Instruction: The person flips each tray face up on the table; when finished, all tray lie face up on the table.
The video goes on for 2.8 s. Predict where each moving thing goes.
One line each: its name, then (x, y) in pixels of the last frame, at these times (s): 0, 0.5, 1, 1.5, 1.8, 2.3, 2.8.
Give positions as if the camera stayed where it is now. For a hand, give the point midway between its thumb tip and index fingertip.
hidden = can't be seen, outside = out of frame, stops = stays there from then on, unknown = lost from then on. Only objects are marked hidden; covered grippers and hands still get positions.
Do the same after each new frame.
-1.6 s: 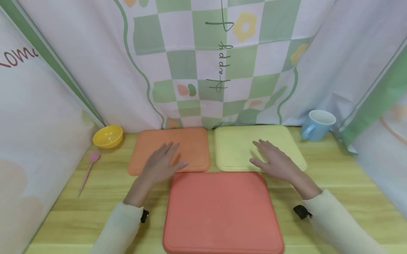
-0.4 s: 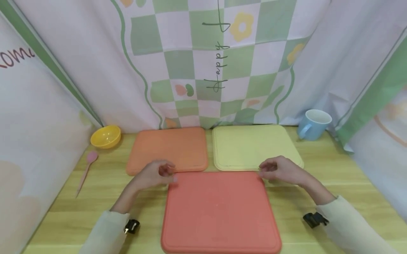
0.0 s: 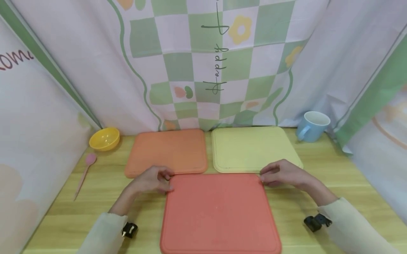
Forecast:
red tray: (219, 212) (219, 212) (221, 210) (228, 204) (237, 200) (245, 191) (242, 182)
left hand: (182, 181) (182, 183) (183, 183) (187, 181) (194, 177) (220, 152) (238, 131)
right hand: (268, 175) (269, 176) (268, 171) (270, 151) (272, 140) (265, 121) (254, 105)

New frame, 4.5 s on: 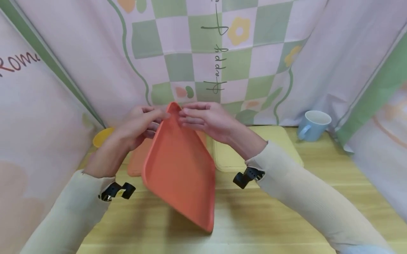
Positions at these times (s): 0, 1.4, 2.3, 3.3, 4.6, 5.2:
red tray: (181, 167) (199, 164) (212, 169) (213, 186) (216, 206) (216, 210)
left hand: (179, 116) (164, 140) (176, 154) (177, 165) (177, 179) (178, 177)
right hand: (192, 110) (249, 140) (260, 140) (260, 155) (262, 172) (263, 174)

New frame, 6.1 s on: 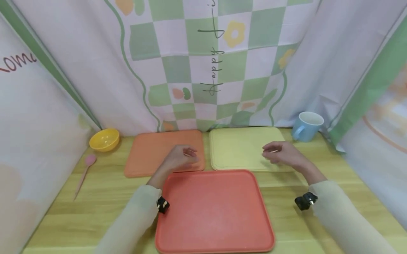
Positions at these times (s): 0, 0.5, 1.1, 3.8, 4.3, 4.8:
yellow tray: (249, 148) (249, 148) (249, 148) hidden (277, 111) (261, 117)
left hand: (206, 156) (218, 149) (225, 146) (224, 131) (222, 128) (220, 121)
right hand: (272, 151) (285, 145) (300, 145) unknown

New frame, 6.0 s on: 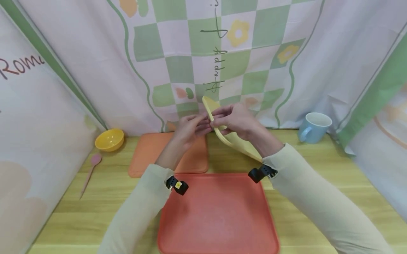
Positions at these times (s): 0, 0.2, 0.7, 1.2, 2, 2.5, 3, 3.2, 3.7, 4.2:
yellow tray: (233, 140) (229, 141) (229, 142) (228, 142) (232, 138) (235, 135) (243, 137) (245, 139) (250, 141) (253, 143)
left hand: (217, 114) (216, 118) (211, 123) (202, 131) (196, 135) (199, 132) (208, 135) (210, 137) (215, 138) (219, 141)
right hand: (220, 119) (215, 124) (213, 132) (254, 133) (278, 132) (281, 131) (288, 131) (290, 132) (294, 134) (297, 137)

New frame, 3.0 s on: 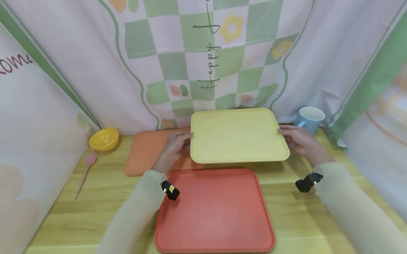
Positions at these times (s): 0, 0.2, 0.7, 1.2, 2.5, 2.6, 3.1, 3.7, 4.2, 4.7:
yellow tray: (238, 135) (240, 137) (246, 140) (248, 141) (250, 145) stops
left hand: (203, 134) (206, 135) (211, 137) (215, 140) (212, 146) (213, 146) (215, 143) (202, 141) (185, 140) (170, 141)
right hand: (284, 128) (286, 130) (290, 132) (293, 135) (297, 141) (297, 141) (293, 135) (266, 130) (246, 130) (231, 133)

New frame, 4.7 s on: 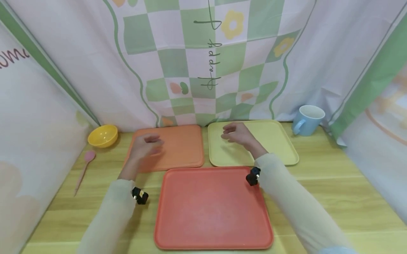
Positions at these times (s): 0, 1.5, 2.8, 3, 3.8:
orange tray: (166, 148) (166, 148) (167, 146) (167, 145) (180, 139)
left hand: (170, 139) (138, 146) (139, 152) (140, 151) (167, 131)
right hand: (231, 132) (210, 143) (205, 139) (207, 137) (220, 121)

